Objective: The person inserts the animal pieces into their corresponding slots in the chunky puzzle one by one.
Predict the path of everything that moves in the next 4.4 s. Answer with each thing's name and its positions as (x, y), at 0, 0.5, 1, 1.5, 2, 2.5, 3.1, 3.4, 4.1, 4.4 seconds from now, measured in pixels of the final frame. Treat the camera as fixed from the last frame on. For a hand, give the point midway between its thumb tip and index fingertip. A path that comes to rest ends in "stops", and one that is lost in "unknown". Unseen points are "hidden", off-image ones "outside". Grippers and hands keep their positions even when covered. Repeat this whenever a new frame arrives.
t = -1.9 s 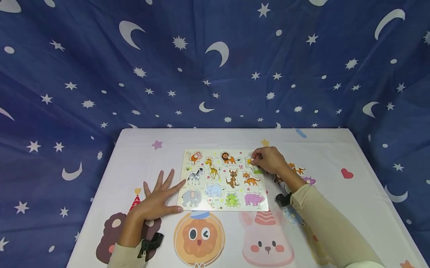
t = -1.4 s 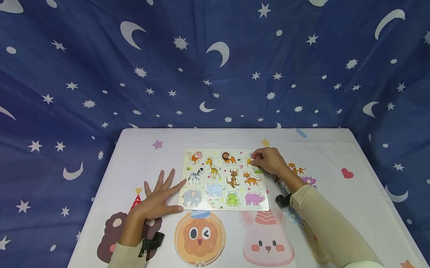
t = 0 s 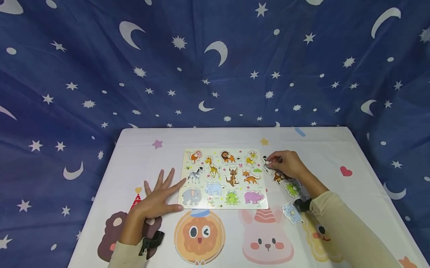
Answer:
zebra puzzle piece: (269, 165) (269, 165) (270, 165) (271, 165) (256, 164) (231, 168) (211, 173) (203, 174) (195, 175) (194, 176)
right hand: (266, 164) (265, 164) (268, 164) (270, 162) (256, 161) (231, 164) (211, 170) (204, 171) (196, 171) (195, 172)

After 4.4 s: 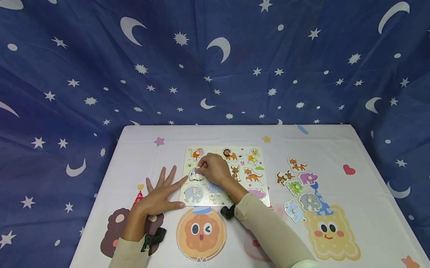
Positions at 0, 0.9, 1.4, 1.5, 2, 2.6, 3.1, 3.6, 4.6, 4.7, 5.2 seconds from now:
right hand: (197, 170) (196, 171) (196, 172) (196, 172) (203, 166) (247, 155) (277, 159) (284, 171) (284, 177) stops

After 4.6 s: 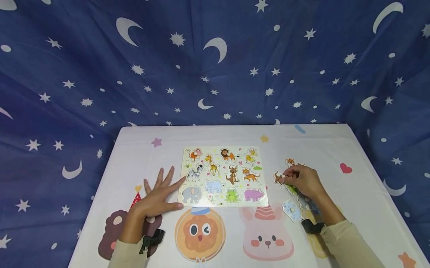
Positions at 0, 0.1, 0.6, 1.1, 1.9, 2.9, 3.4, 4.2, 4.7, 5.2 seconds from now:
brown kangaroo puzzle piece: (281, 178) (281, 178) (279, 177) (269, 175) (237, 173) (233, 175) stops
right hand: (282, 177) (282, 177) (281, 175) (271, 173) (239, 173) (231, 175) (231, 175) (230, 175) (231, 175) (255, 164)

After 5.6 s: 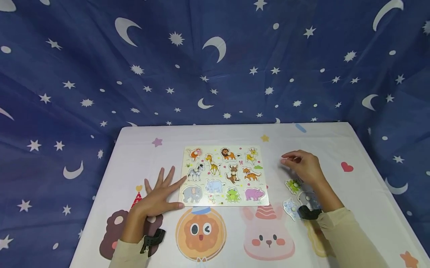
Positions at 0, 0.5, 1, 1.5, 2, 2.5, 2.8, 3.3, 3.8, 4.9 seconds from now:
orange tiger puzzle piece: (295, 164) (295, 164) (294, 163) (295, 163) (293, 162) (278, 165) (270, 170) (260, 174) (252, 175) (251, 174)
right hand: (282, 159) (293, 162) (294, 163) (295, 164) (292, 163) (278, 167) (270, 171) (259, 175) (251, 176) (250, 175)

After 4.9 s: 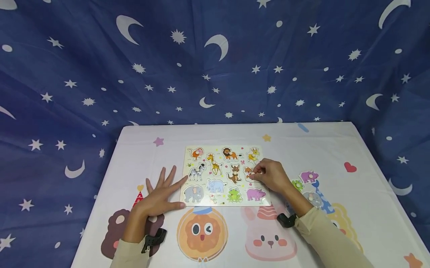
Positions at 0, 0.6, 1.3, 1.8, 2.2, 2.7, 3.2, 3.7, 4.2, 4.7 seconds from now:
purple rhino puzzle piece: (310, 177) (310, 177) (310, 177) (310, 177) (310, 177) (309, 177) (310, 177) (311, 175) (308, 174) (290, 178)
right hand: (252, 175) (251, 176) (278, 170) (304, 167) (308, 172) (308, 175) (309, 175) (311, 174) (309, 172) (291, 177)

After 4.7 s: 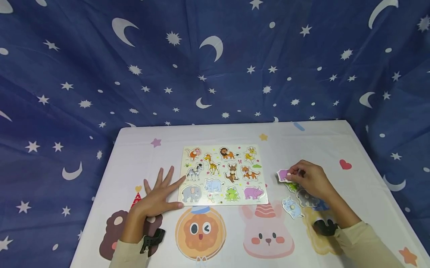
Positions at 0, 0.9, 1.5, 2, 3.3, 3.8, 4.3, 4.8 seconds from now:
purple rhino puzzle piece: (286, 176) (260, 188) (252, 193) stops
right hand: (287, 175) (261, 188) (252, 193) (252, 194) (270, 185) (292, 179) (294, 182) (293, 183)

